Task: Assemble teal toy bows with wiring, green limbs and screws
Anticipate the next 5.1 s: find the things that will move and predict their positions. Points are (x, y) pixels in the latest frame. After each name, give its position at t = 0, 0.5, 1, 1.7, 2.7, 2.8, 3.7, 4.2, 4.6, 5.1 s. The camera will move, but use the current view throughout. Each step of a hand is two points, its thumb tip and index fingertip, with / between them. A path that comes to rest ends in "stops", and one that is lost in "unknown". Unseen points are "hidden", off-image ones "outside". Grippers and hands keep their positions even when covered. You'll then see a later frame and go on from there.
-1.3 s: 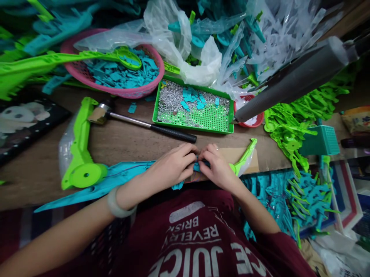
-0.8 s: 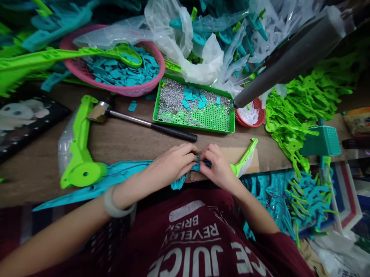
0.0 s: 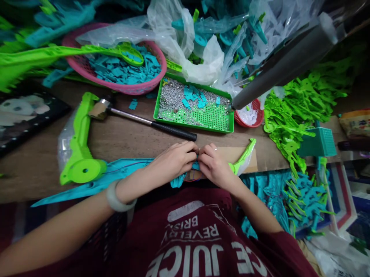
left hand: (195, 162)/(195, 164) (194, 163)/(193, 165) (195, 163)/(195, 166) (193, 164)/(194, 167) (193, 164)/(195, 166) (193, 164)/(196, 166) (194, 162)/(196, 164) (198, 182)/(204, 170) (199, 177)/(205, 170) (200, 173)/(203, 167)
right hand: (198, 160)/(198, 168) (198, 162)/(196, 166) (199, 164)/(196, 169) (199, 165)/(196, 170) (201, 166)/(196, 168) (200, 166)/(196, 168) (201, 165)/(197, 165) (209, 165)/(205, 164) (211, 168)/(206, 168) (213, 168)/(205, 168)

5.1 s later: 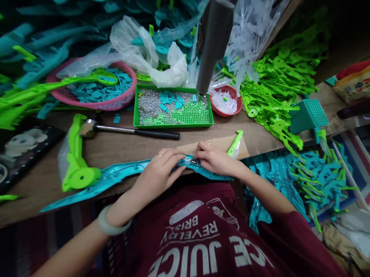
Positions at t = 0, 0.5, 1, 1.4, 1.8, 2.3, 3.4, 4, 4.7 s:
left hand: (184, 166)/(187, 160) (180, 162)/(182, 156) (181, 167)/(186, 163) (184, 168)/(188, 161) (186, 165)/(188, 157) (170, 158)/(174, 151) (171, 156)/(172, 161) (173, 161)/(171, 166) (178, 163)/(179, 165)
right hand: (200, 160)/(193, 162) (188, 160)/(177, 146) (203, 160)/(201, 162) (202, 168)/(202, 167) (197, 172)/(198, 170) (196, 174)/(197, 169) (196, 168)/(196, 168) (199, 166)/(197, 166) (202, 169)/(200, 168)

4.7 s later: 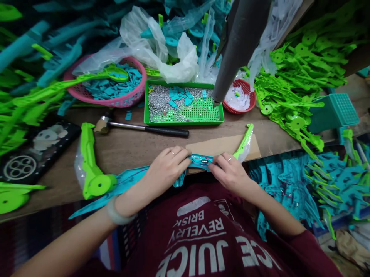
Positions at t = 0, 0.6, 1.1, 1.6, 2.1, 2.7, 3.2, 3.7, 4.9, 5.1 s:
left hand: (187, 162)/(188, 163) (191, 169)/(191, 164) (208, 173)/(209, 169) (206, 170)/(208, 168) (207, 170)/(208, 169) (207, 170)/(207, 170) (207, 170)/(212, 163) (206, 169)/(208, 163) (208, 163)/(207, 156) (209, 163)/(207, 157)
right hand: (212, 168)/(209, 167) (213, 164)/(214, 168) (215, 164)/(214, 165) (210, 157)/(211, 159) (214, 161)/(214, 161) (215, 161)/(213, 163) (215, 164)/(211, 165) (216, 167)/(211, 166) (215, 160)/(210, 158) (213, 165)/(210, 156)

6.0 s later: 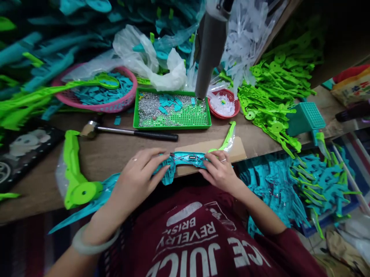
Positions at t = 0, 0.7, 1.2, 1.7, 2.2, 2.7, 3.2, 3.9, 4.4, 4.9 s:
teal bow half with wiring and green limbs: (168, 165) (157, 171) (166, 168) (162, 167) (163, 167) (164, 168) (165, 169) hidden hidden (154, 165)
left hand: (166, 168)/(171, 158) (140, 194)/(150, 187) (177, 169)/(180, 158) (175, 171)/(177, 158) (176, 171)/(174, 161) stops
right hand: (203, 170)/(204, 165) (177, 172)/(182, 166) (185, 170)/(184, 163) (187, 171)/(183, 164) (167, 155)/(169, 156) (171, 157)/(177, 159) (170, 157)/(173, 159) unknown

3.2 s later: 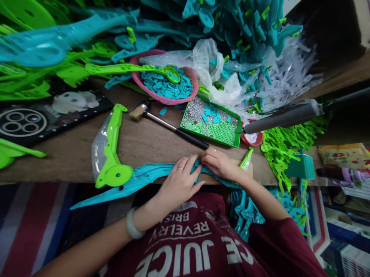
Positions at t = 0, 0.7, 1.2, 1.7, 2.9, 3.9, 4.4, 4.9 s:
teal bow half with wiring and green limbs: (192, 171) hidden hidden (179, 163) (196, 169) (199, 172) (195, 166) (193, 166)
teal bow cover half: hidden hidden hidden hidden (228, 147) (200, 142) stops

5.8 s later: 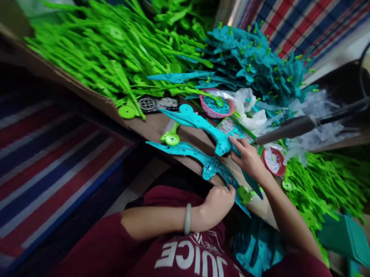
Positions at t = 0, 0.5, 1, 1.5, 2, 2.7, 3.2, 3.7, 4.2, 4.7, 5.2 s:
teal bow half with wiring and green limbs: (210, 166) (212, 167) (208, 171) (211, 169) (219, 175) (219, 173) (211, 169) (211, 167) (213, 167) (215, 167) (227, 175)
teal bow cover half: (222, 143) (211, 163) (212, 166) (213, 165) (219, 170) (217, 167) (204, 163) (206, 162) (209, 163) (213, 164) (227, 172)
left hand: (224, 192)/(228, 187) (226, 193)/(227, 194) (223, 192)/(225, 193) (229, 195)/(228, 192) (185, 167)/(192, 154) (166, 171)/(177, 164) (170, 177)/(170, 173) (173, 178)/(170, 174) (176, 177)/(172, 176) (175, 170)/(172, 174) (188, 193)/(193, 189)
right hand: (231, 153)/(227, 137) (225, 168)/(217, 155) (219, 172)/(217, 158) (217, 171)/(220, 162) (225, 178)/(222, 165) (212, 174)/(209, 154) (181, 180)/(180, 152) (184, 181)/(180, 150) (184, 179)/(182, 152) (181, 180)/(180, 152) (286, 154)/(289, 140)

